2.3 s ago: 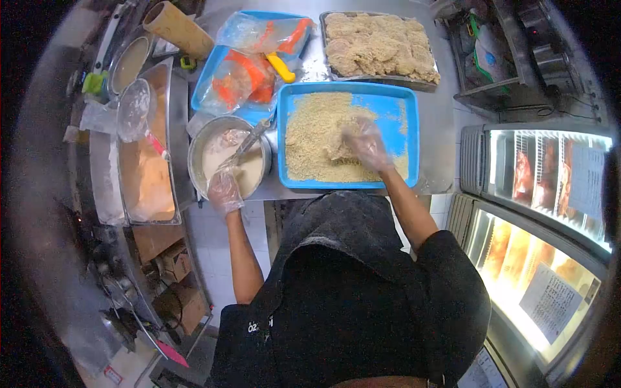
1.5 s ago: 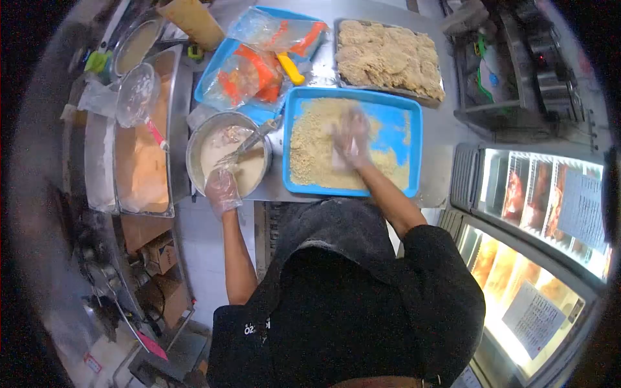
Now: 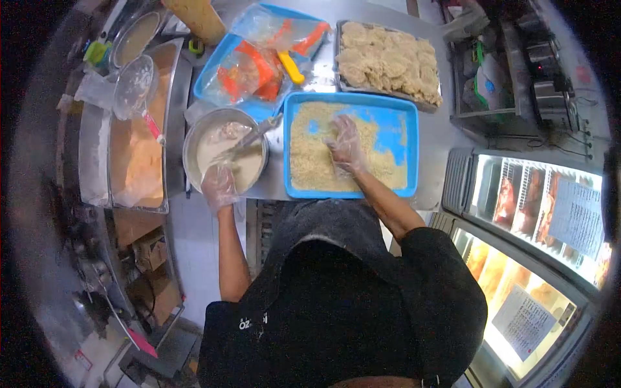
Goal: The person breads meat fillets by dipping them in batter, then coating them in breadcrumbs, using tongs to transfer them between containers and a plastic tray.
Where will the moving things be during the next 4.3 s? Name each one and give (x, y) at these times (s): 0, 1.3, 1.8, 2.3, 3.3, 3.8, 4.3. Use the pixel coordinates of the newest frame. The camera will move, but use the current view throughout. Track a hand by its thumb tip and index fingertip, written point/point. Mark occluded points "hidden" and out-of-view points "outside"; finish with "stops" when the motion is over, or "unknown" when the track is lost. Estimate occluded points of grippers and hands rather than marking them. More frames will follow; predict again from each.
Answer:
meat fillet: (342, 144) (347, 146) (354, 168) (363, 151) (356, 156) (348, 158) (342, 143)
right hand: (323, 140)/(333, 121) (335, 136)/(343, 120) (357, 169)/(355, 160) (373, 136)/(372, 132) (365, 141)/(362, 139) (351, 150)/(357, 146) (327, 138)/(333, 123)

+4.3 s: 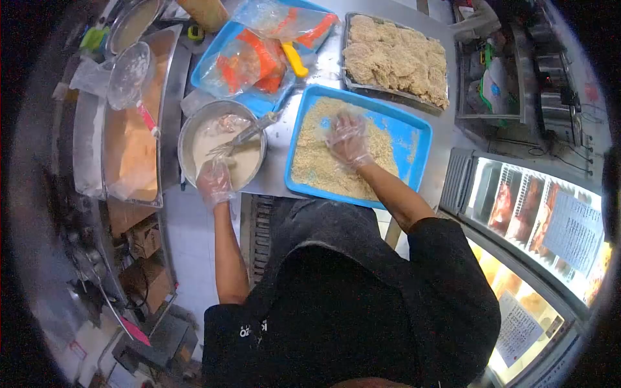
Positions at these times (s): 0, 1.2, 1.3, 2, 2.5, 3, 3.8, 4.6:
meat fillet: (343, 142) (370, 147) (371, 147) (394, 124) (442, 51) hidden hidden hidden
meat fillet: (228, 124) (228, 124) (228, 124) (228, 124) (228, 124) (228, 124) (228, 124) (206, 139)
metal whisk: (245, 135) (245, 135) (245, 135) (245, 135) (245, 135) (245, 135) (231, 145) (241, 140)
left hand: (222, 163)/(217, 163) (221, 163)/(217, 163) (220, 164)/(218, 163) (223, 163)/(221, 163) (224, 162)/(220, 163) (220, 172)/(212, 166) (201, 186)/(191, 173) (192, 153)/(191, 155)
right hand: (328, 135)/(336, 120) (389, 153)/(383, 147) (391, 155)/(386, 144) (404, 124)/(400, 123) (438, 49)/(440, 46) (393, 43)/(397, 33) (236, 146)/(232, 136) (261, 134)/(260, 128)

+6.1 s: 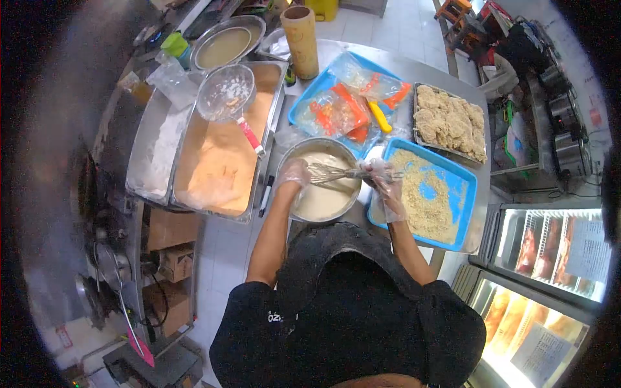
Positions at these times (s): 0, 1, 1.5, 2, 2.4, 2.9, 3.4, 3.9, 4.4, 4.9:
metal whisk: (351, 174) (365, 181) (362, 180) (362, 178) (365, 178) (377, 178) (372, 176) (377, 188) (367, 188) (371, 170)
right hand: (376, 175)/(376, 166) (394, 181)/(391, 177) (383, 183)/(387, 176) (394, 184)/(397, 177) (397, 189)/(399, 180) (410, 191)/(414, 180) (405, 194)/(411, 183) (413, 203)/(414, 187) (396, 193)/(398, 183) (411, 189)/(408, 178)

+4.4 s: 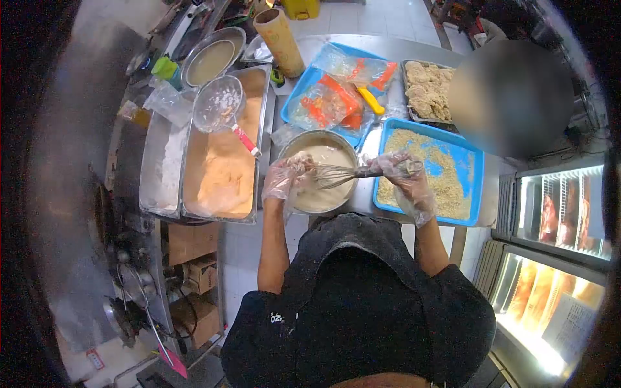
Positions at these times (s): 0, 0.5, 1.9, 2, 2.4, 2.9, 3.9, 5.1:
meat fillet: (304, 169) (301, 159) (296, 167) (295, 168) (298, 169) (404, 156) (407, 173) (407, 173)
metal whisk: (361, 172) (360, 152) (345, 162) stops
blue plastic tray of breadcrumbs: (429, 172) (429, 172) (426, 172) (417, 171) (422, 173) (412, 173) (420, 170) (420, 170)
left hand: (299, 166)/(300, 162) (304, 162)/(299, 163) (293, 168)/(287, 166) (290, 171)/(285, 169) (293, 170)/(291, 166) (393, 160)/(393, 153) (309, 175)/(305, 170) (304, 183)/(300, 177)
right hand: (386, 170)/(387, 160) (399, 163)/(395, 152) (487, 192)/(483, 184) (475, 190)/(478, 186) (474, 185)/(475, 183) (468, 186)/(470, 180) (418, 206)/(421, 197) (391, 150)/(401, 135)

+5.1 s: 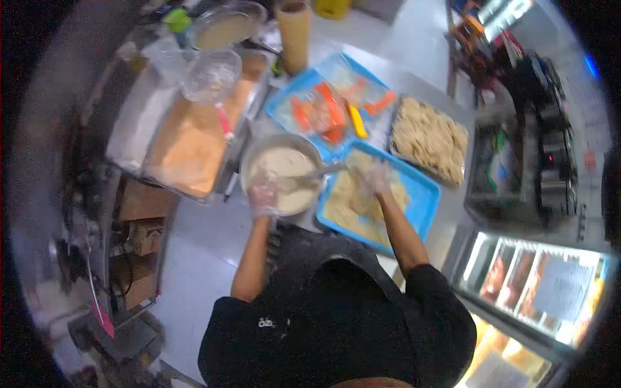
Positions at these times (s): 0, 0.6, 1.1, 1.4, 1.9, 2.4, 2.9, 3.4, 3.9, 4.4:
meat fillet: (362, 195) (362, 195) (354, 201) (351, 203) (370, 204) (369, 198) (380, 196) (380, 201) (390, 197) (377, 191)
right hand: (360, 175)/(375, 164) (373, 178)/(377, 174) (357, 185)/(366, 168) (348, 199)/(348, 195) (387, 178)/(388, 175) (357, 201)/(369, 181) (373, 181)/(389, 168) (373, 194)/(384, 185) (384, 203)/(395, 189) (387, 203)/(393, 195)

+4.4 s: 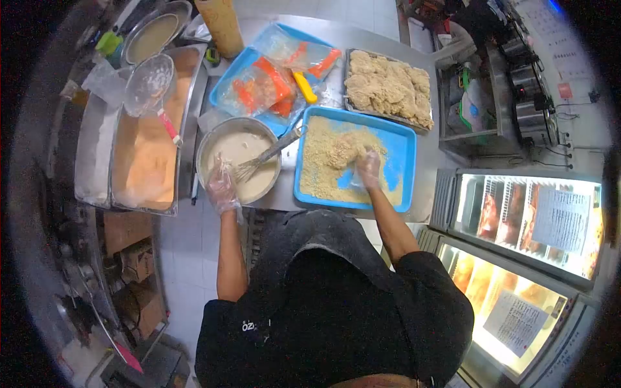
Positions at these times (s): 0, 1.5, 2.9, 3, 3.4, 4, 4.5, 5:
meat fillet: (343, 152) (351, 157) (326, 151) (325, 153) (319, 159) (336, 175) (333, 169) (352, 160)
right hand: (357, 163)/(361, 153) (347, 158)/(353, 147) (313, 147)/(323, 128) (313, 152)/(322, 133) (305, 165)/(313, 145) (341, 164)/(345, 156) (345, 148)/(346, 140) (362, 154)/(359, 145)

